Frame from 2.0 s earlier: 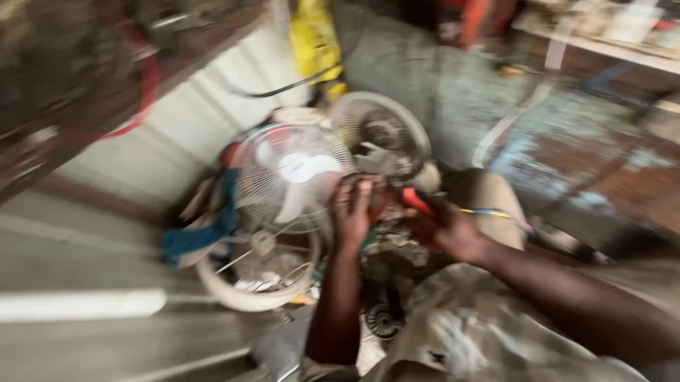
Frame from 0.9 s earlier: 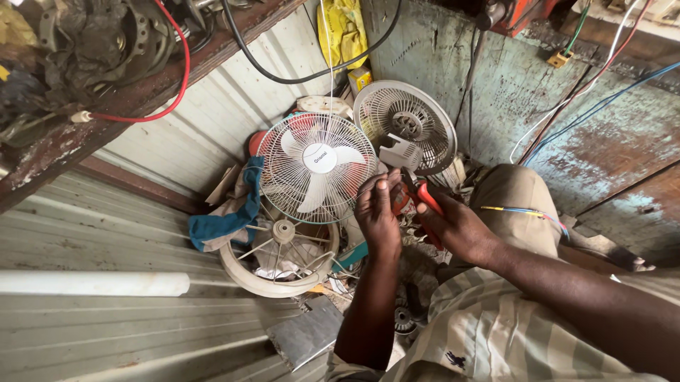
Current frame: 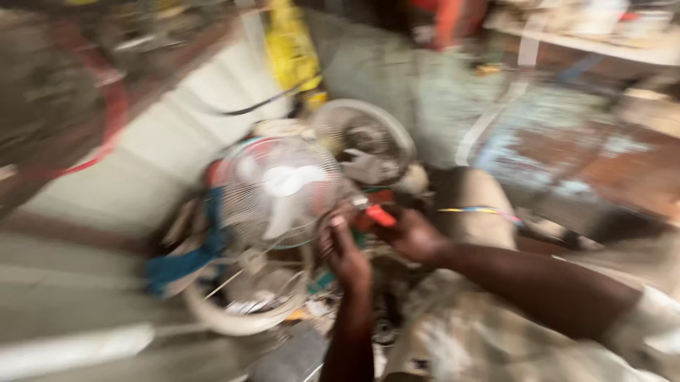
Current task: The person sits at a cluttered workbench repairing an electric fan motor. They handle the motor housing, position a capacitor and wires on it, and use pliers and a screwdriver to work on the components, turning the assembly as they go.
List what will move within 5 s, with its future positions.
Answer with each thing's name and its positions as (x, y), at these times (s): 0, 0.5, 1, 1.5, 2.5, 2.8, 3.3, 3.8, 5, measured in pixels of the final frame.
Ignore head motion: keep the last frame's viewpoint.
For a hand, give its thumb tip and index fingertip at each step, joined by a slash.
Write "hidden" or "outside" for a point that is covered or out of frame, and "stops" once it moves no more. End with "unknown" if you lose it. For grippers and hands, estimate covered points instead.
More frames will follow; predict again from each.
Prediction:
red-handled cutting pliers: (374, 213) (397, 251) outside outside outside stops
short thin wire: hidden (354, 163) (622, 131) outside hidden hidden outside outside outside
left hand: (337, 221)/(345, 211) (355, 172)/(353, 172) (622, 128)/(624, 124) outside outside outside outside outside outside
right hand: (375, 230)/(369, 219) (437, 268)/(418, 259) outside outside outside outside outside outside outside

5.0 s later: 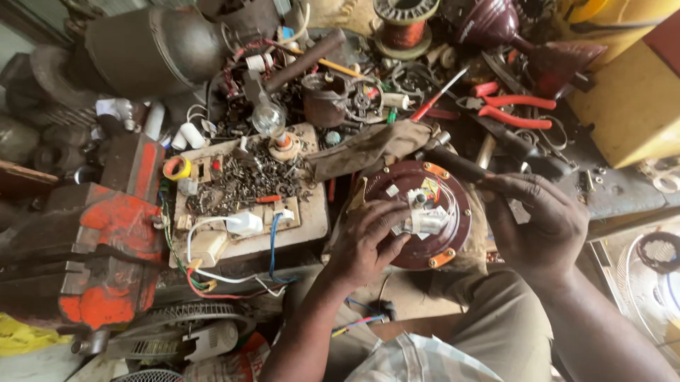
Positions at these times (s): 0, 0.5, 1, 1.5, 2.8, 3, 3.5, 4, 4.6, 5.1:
short thin wire: (473, 184) (453, 182) (447, 183) (434, 199) (432, 210) (432, 210) (428, 216) hidden hidden hidden
left hand: (408, 237)/(409, 209) (401, 236)/(397, 212) (400, 240)/(400, 219) (398, 240)/(400, 219) (382, 245)/(378, 231) (386, 255)/(386, 243) (405, 264)/(408, 247) (401, 253)/(404, 239) (404, 240)/(404, 229) (397, 245)/(396, 238)
right hand: (490, 190)/(494, 182) (464, 189)/(466, 178) (460, 184)/(459, 179) (437, 207)/(443, 195) (444, 212)/(442, 199) (442, 211)/(444, 201) (439, 227)/(437, 217) (423, 257)/(425, 221) (431, 267)/(423, 216) (426, 267)/(419, 215)

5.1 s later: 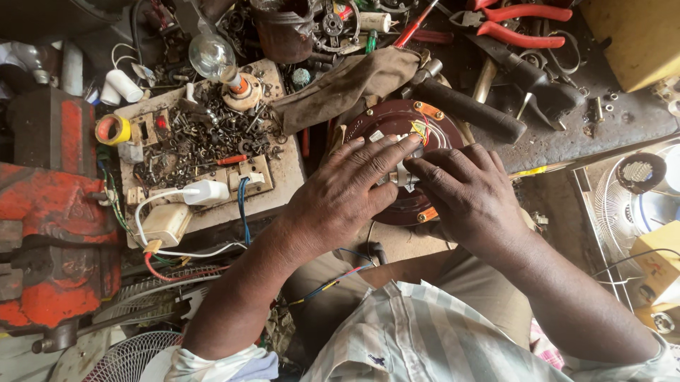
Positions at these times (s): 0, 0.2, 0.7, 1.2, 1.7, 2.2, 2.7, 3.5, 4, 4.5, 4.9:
maroon fan motor: (404, 162) (403, 162) (404, 163) (404, 161) (403, 159) (406, 154) (415, 148) (412, 144) stops
white cylindrical capacitor: (405, 175) (405, 176) (406, 168) (408, 164) (404, 162) (422, 158) (424, 166) (421, 157) (423, 151) stops
left hand: (388, 200)/(386, 191) (387, 199)/(387, 189) (397, 188)/(402, 178) (406, 189)/(407, 176) (392, 186)/(410, 129) (428, 180)/(410, 128) (428, 191)/(456, 124) (416, 181)/(445, 127) (422, 175)/(441, 116) stops
right hand: (421, 219)/(412, 163) (422, 211)/(412, 165) (419, 203)/(409, 166) (406, 189)/(412, 162) (408, 189)/(412, 162) (437, 181)/(435, 158) (444, 182)/(440, 159) (442, 177)/(438, 150) (441, 171)/(438, 150) (449, 170)/(443, 150) (446, 166)/(442, 144)

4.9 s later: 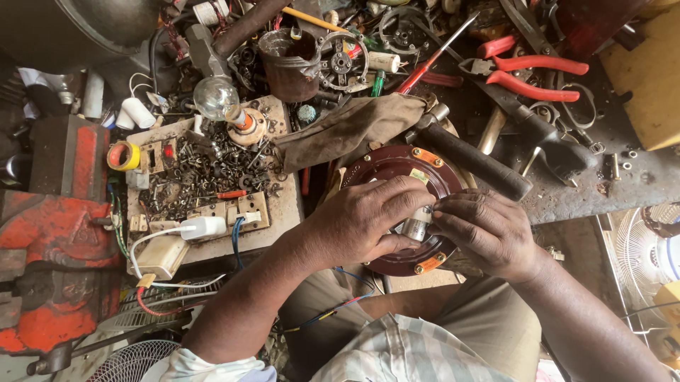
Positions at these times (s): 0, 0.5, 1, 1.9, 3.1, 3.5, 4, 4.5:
maroon fan motor: (402, 210) (404, 208) (406, 208) (407, 212) (409, 219) (407, 221) (402, 223) (391, 224)
white cylindrical capacitor: (418, 222) (422, 209) (422, 207) (424, 207) (424, 214) (426, 215) (420, 215) (415, 217)
short thin wire: hidden (434, 208) (437, 211) (439, 213) (435, 219) (436, 223) (432, 225) hidden
left hand: (415, 249)/(431, 197) (418, 242)/(432, 201) (420, 235)/(435, 201) (424, 236)/(433, 201) (423, 242)/(438, 208) (418, 244)/(433, 214) (422, 248)/(431, 217) (422, 250)/(419, 214)
right hand: (440, 234)/(436, 216) (436, 227)/(453, 208) (446, 227)/(477, 209) (439, 224)/(462, 219) (437, 245)/(442, 231) (442, 254)/(447, 238) (444, 246)/(444, 226) (439, 230)/(441, 218)

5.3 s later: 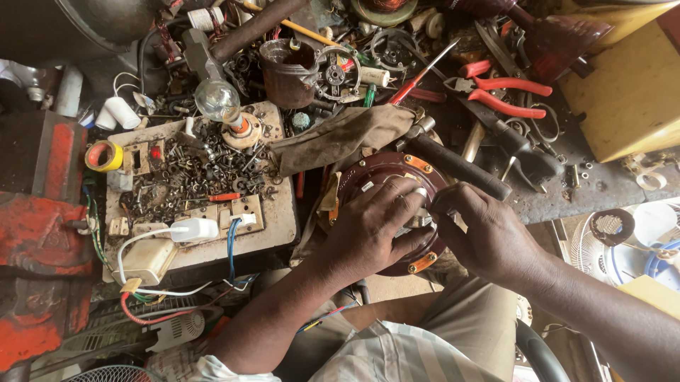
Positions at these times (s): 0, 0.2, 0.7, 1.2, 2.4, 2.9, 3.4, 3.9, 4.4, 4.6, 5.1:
maroon fan motor: (394, 213) (394, 213) (395, 213) (398, 215) (386, 223) (372, 229) (365, 231) (365, 228) (360, 228) (356, 227) (365, 222)
white cylindrical capacitor: (419, 206) (419, 205) (420, 204) (423, 205) (420, 207) (407, 212) (398, 213) (399, 209) (393, 208) (390, 207) (386, 211)
left hand: (430, 233)/(422, 194) (431, 235)/(425, 197) (434, 234)/(420, 212) (438, 236)/(424, 218) (433, 242)/(420, 218) (420, 255)/(414, 225) (418, 251)/(404, 225) (417, 247)/(407, 221) (409, 240)/(399, 219) (403, 239)/(392, 216) (395, 235)/(391, 219)
right hand: (439, 221)/(442, 208) (438, 223)/(442, 209) (440, 222)/(443, 209) (444, 226)/(445, 213) (435, 221)/(456, 191) (428, 225)/(438, 205) (427, 250)/(403, 239) (436, 233)/(422, 233) (427, 238)/(416, 236) (410, 239)/(404, 229) (434, 226)/(442, 226)

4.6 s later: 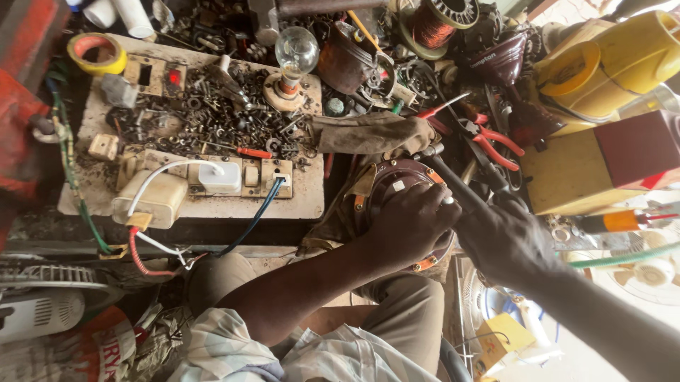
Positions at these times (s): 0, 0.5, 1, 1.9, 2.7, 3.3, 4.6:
maroon fan motor: (407, 213) (403, 213) (408, 211) (428, 208) (443, 205) (427, 205) (416, 209)
white cylindrical capacitor: (447, 201) (445, 203) (449, 203) (459, 207) (462, 210) (458, 206) (447, 211)
brown cloth: (372, 134) (372, 134) (372, 134) (372, 134) (372, 134) (366, 119) (388, 83)
left hand: (449, 231)/(452, 208) (447, 225)/(450, 211) (445, 231)/(451, 211) (452, 235)/(462, 209) (465, 221)/(467, 205) (451, 227)/(450, 211) (442, 229)/(447, 208)
right hand: (460, 230)/(460, 221) (464, 227)/(464, 229) (482, 223)/(462, 223) (474, 247)/(459, 223) (480, 180)/(488, 147) (354, 145)/(325, 142) (378, 133)/(365, 127)

